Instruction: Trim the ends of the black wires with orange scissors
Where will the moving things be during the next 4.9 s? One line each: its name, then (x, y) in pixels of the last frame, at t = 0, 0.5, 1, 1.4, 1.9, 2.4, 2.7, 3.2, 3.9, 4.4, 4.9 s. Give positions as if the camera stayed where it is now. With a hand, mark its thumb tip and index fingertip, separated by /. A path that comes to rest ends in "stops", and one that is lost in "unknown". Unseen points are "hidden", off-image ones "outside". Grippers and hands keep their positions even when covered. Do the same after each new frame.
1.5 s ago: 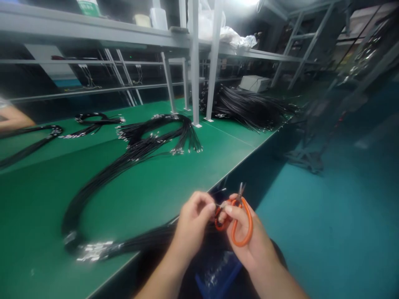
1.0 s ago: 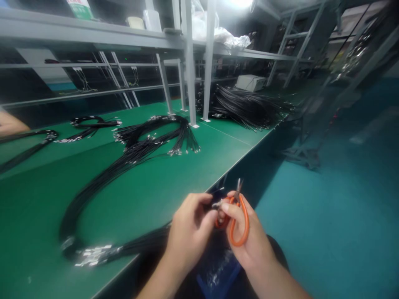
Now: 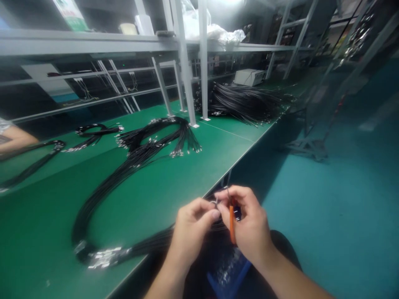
orange-handled scissors: (232, 218) (231, 221) (235, 240) (237, 241) (241, 243) (240, 242) (237, 244) (243, 217) (244, 223) (238, 238) (247, 232)
single black wire: (215, 204) (211, 202) (210, 204) (214, 203) (214, 205) (215, 206) (216, 205) (223, 208) (223, 209) (217, 205) (215, 207)
left hand: (219, 211)/(216, 216) (213, 207)/(212, 214) (212, 208)/(213, 208) (217, 209)/(217, 210) (215, 208)/(216, 209) (214, 210)/(217, 213) (215, 208)/(217, 209) (221, 214)/(224, 216) (223, 214)/(225, 218) (217, 210)/(218, 214) (215, 211)/(216, 214)
right hand: (221, 204)/(224, 196) (227, 211)/(225, 204) (213, 232)/(217, 228) (214, 225)/(216, 223) (220, 233)/(224, 232) (218, 228)/(221, 229) (221, 231)/(226, 230) (223, 207)/(233, 198) (225, 209)/(233, 200) (229, 224)/(230, 212) (230, 241)/(224, 229)

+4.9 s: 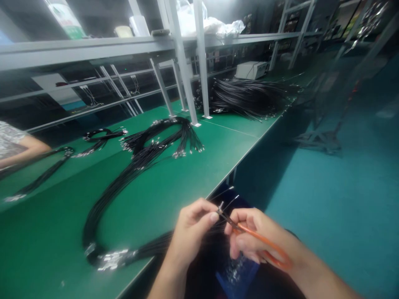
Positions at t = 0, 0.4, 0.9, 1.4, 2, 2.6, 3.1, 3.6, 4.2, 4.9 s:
orange-handled scissors: (253, 236) (252, 234) (271, 233) (278, 206) (260, 224) (263, 227) (252, 223) (242, 220) stops
single black wire: hidden hidden hidden hidden (234, 209) (234, 218) (231, 215) (221, 210) (223, 217) (224, 211)
left hand: (219, 214)/(219, 217) (218, 214)/(219, 219) (227, 218)/(230, 220) (214, 198)/(216, 196) (230, 212)/(229, 214) (234, 225)/(235, 229) (235, 223)/(234, 225) (220, 207)/(221, 215) (221, 210)/(225, 217) (220, 209)/(220, 211)
right hand: (235, 246)/(229, 233) (228, 241)/(228, 234) (247, 232)/(249, 223) (254, 193)/(259, 185) (240, 209)/(248, 197) (237, 213)/(247, 200) unknown

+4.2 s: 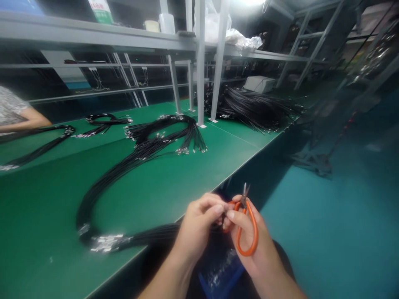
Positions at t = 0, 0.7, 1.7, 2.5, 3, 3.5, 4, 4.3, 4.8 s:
orange-handled scissors: (245, 220) (245, 219) (241, 214) (231, 223) (232, 222) (233, 223) (231, 218) (238, 239) (236, 235)
single black wire: (224, 213) (226, 208) (220, 206) (218, 205) (217, 204) (215, 202) (216, 201) (210, 194) (217, 200)
left hand: (224, 206)/(227, 212) (223, 205)/(222, 207) (221, 210)/(220, 215) (220, 212)/(221, 215) (213, 199)/(214, 206) (207, 206)/(215, 199) (216, 205)/(215, 207) (213, 201)/(209, 201) (220, 207)/(217, 206)
right hand: (229, 210)/(235, 202) (229, 208)/(236, 200) (224, 201)/(235, 194) (222, 207)/(226, 200) (224, 208)/(228, 200) (225, 205)/(230, 199) (227, 204)/(230, 195) (221, 228)/(229, 212) (217, 218)/(220, 220)

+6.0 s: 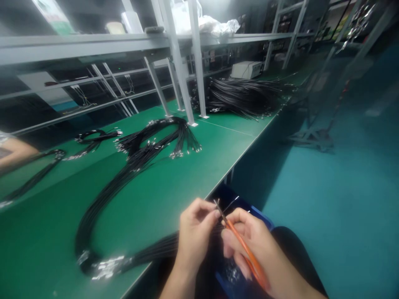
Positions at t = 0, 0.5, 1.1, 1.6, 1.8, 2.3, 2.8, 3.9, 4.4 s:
orange-handled scissors: (241, 243) (253, 237) (253, 219) (249, 225) (260, 234) (248, 216) (250, 226) (248, 231) (269, 224)
single black wire: (216, 206) (221, 207) (228, 210) (225, 208) (220, 206) (223, 211) (217, 209) (215, 213) (231, 204)
left hand: (220, 211)/(216, 213) (218, 212)/(219, 216) (223, 215)/(225, 221) (223, 214)/(222, 220) (220, 213)/(216, 217) (222, 217)/(217, 222) (216, 216)/(212, 219) (215, 217)/(212, 219) (226, 214)/(227, 211)
right hand: (220, 227)/(225, 232) (227, 228)/(237, 218) (232, 206)/(244, 196) (227, 217)/(238, 202) (236, 227)/(238, 217) (225, 205)/(238, 194) (226, 220)/(233, 206) (231, 237)/(225, 228) (239, 219)/(243, 208)

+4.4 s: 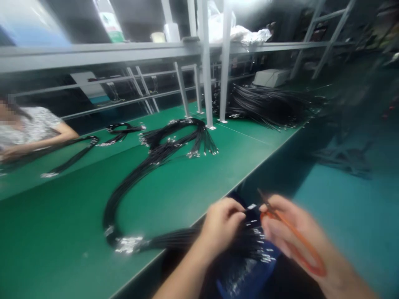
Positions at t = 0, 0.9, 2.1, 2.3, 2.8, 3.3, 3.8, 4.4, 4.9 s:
orange-handled scissors: (291, 233) (347, 221) (237, 241) (244, 237) (260, 228) (202, 247) (237, 246) (275, 256) (246, 244)
long bundle of black wires with white labels: (110, 229) (120, 227) (112, 287) outside outside (139, 257) (110, 224) (105, 220) (108, 217)
left hand: (243, 217)/(244, 215) (195, 222)/(205, 220) unknown
right hand: (260, 223)/(263, 214) (320, 200)/(323, 195) (224, 219)/(217, 234) unknown

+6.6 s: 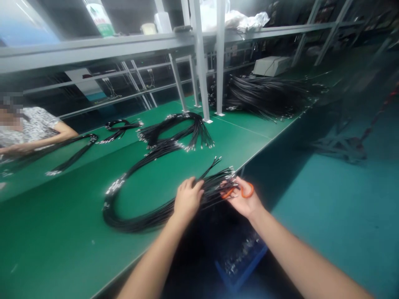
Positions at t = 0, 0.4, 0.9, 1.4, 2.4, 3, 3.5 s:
orange-handled scissors: (239, 190) (263, 204) (267, 234) (261, 219) (262, 216) (261, 220) (261, 223)
single black wire: hidden (221, 201) (227, 211) (242, 207) (201, 243) (177, 256) (185, 252)
left hand: (201, 191)/(203, 182) (216, 207)/(215, 206) (224, 213)/(222, 216) (238, 211)/(244, 210) (236, 213)/(240, 218) (239, 218)/(234, 212) (231, 215)/(237, 215)
right hand: (235, 178)/(234, 180) (259, 191)/(258, 190) (253, 220)/(253, 215) (248, 208)/(252, 202) (244, 206)/(251, 198) unknown

